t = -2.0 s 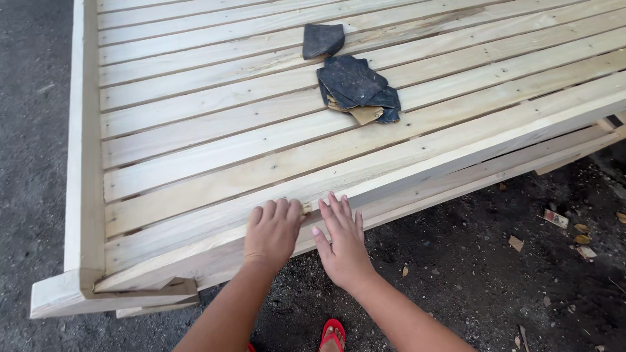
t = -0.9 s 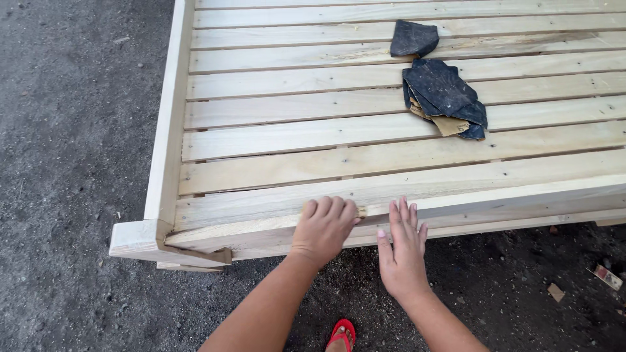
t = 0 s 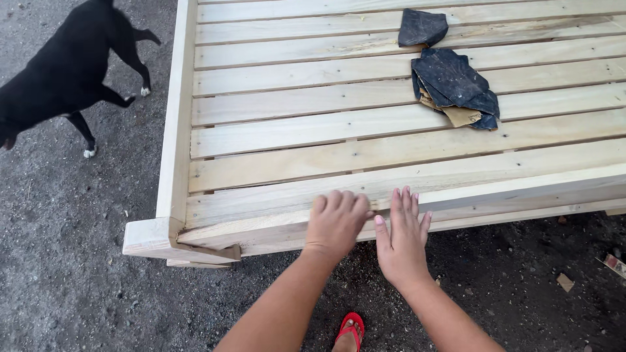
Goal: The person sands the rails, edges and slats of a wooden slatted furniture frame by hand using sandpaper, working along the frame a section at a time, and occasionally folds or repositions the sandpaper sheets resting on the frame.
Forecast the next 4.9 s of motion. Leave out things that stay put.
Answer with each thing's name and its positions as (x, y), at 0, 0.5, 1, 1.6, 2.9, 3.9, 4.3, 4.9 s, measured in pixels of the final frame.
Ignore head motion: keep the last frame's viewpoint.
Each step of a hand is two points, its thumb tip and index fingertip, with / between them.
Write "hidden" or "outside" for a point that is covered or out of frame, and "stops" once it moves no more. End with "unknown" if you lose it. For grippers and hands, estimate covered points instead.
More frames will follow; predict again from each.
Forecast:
small tan piece of sandpaper: (367, 213) (307, 218) (330, 209) (325, 204) (233, 217) (255, 200) (258, 194) (271, 188)
left hand: (367, 214)/(356, 201) (310, 222)/(297, 212) (323, 228)/(320, 191) (333, 218)/(351, 188) (273, 213)/(271, 189) (289, 198)/(291, 185) (288, 202)/(289, 189) (300, 200)/(300, 186)
right hand: (376, 219)/(397, 190) (378, 237)/(401, 199) (387, 228)/(415, 194) (366, 225)/(364, 189) (374, 210)/(373, 173) (358, 217)/(362, 179) (359, 218)/(362, 179) (357, 223)/(365, 179)

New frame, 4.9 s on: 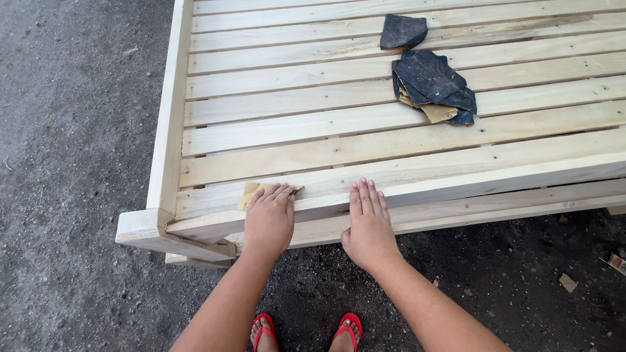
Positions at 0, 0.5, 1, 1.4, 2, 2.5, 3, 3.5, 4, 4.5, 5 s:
small tan piece of sandpaper: (262, 194) (288, 194) (257, 201) (261, 199) (336, 188) (313, 193) (275, 199) (252, 207) (266, 203) (271, 204) (237, 214)
left hand: (291, 205)/(292, 192) (311, 215)/(314, 195) (282, 217)/(283, 196) (288, 214)/(287, 198) (348, 211)/(353, 188) (334, 214)/(336, 190) (300, 221)/(302, 193) (271, 230)/(277, 204) (280, 229)/(291, 203) (279, 231)/(291, 208) (256, 236)/(267, 211)
right hand: (350, 229)/(357, 184) (349, 232)/(359, 186) (352, 230)/(363, 183) (352, 231)/(361, 183) (375, 228)/(393, 185) (364, 233)/(382, 190) (353, 232)/(375, 189) (337, 241)/(362, 202) (317, 260)/(329, 209) stops

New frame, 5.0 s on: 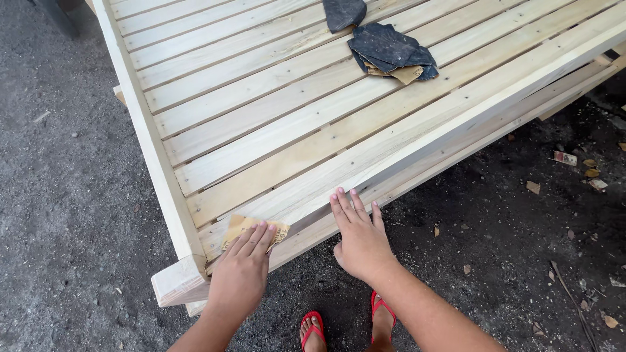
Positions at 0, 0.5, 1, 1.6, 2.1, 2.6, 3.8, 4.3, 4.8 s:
small tan piece of sandpaper: (250, 231) (263, 215) (257, 224) (244, 236) (237, 242) (250, 251) (284, 224) (293, 226) (432, 153)
left hand: (277, 244)/(278, 216) (280, 235)/(280, 211) (280, 239)/(283, 210) (262, 258)/(263, 228) (260, 271)/(253, 234) (256, 255)/(239, 250) (298, 224)/(289, 187) (299, 233)/(299, 197) (437, 156)/(434, 127)
right hand: (341, 247)/(336, 194) (341, 248)/(336, 193) (342, 247)/(335, 194) (343, 246)/(334, 195) (334, 233)/(338, 222) (261, 260)/(257, 267) (319, 217)/(312, 224) (321, 231)/(319, 231) (425, 199)/(426, 194)

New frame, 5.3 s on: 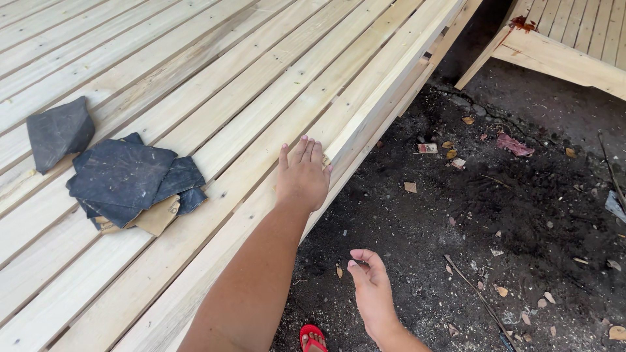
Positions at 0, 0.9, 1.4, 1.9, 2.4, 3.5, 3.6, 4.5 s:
small tan piece of sandpaper: (326, 164) outside outside (257, 250) (284, 207) outside outside (251, 259)
left hand: (328, 167)/(316, 142) outside/(122, 349) outside (262, 254)/(242, 258) (290, 216)/(271, 216) outside outside (255, 262)/(236, 267)
right hand: (350, 263)/(352, 255) (222, 299)/(223, 294) (226, 292)/(225, 290) (277, 262)/(276, 257) (296, 247)/(295, 242) (211, 294)/(211, 293) (213, 292)/(212, 292) (277, 250)/(271, 255)

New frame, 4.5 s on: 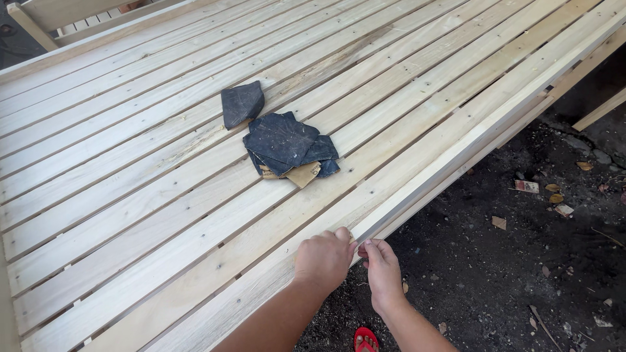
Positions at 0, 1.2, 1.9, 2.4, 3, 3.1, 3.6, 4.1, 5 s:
small tan piece of sandpaper: (350, 241) (304, 260) (330, 246) (409, 184) (339, 233) (323, 246) outside (309, 261) (250, 306)
left hand: (354, 244)/(336, 244) (307, 267)/(289, 268) (330, 253)/(310, 261) (413, 191)/(392, 197) (341, 246)/(320, 246) (326, 259)/(304, 258) outside (313, 273)/(290, 274) (252, 314)/(228, 318)
right hand: (369, 242)/(361, 245) (356, 245)/(350, 249) (358, 247)/(352, 250) (426, 243)/(421, 244) (352, 238)/(352, 242) (332, 251)/(331, 257) (253, 331)/(257, 335) (322, 279)/(336, 263) (288, 277)/(290, 245)

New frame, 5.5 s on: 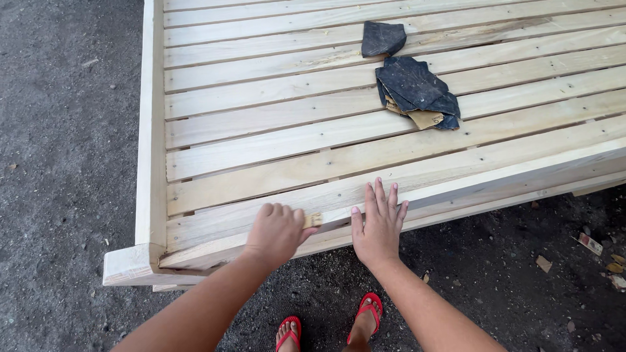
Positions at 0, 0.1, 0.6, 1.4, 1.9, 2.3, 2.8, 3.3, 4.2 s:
small tan piece of sandpaper: (310, 221) (322, 217) (311, 220) (240, 242) (273, 220) (265, 224) (263, 222) (203, 240) (286, 219)
left hand: (315, 232)/(287, 228) (321, 228)/(294, 220) (314, 228)/(287, 221) (239, 257)/(244, 223) (292, 235)/(296, 209) (291, 232)/(292, 210) (287, 233)/(288, 215) (235, 243)/(237, 222) (319, 228)/(321, 209)
right hand: (354, 209)/(370, 184) (353, 207)/(370, 184) (353, 204)/(371, 180) (287, 240)/(283, 219) (306, 227)/(311, 197) (304, 236)/(312, 194) (303, 252)/(307, 192) (304, 258)/(304, 194) (326, 228)/(314, 168)

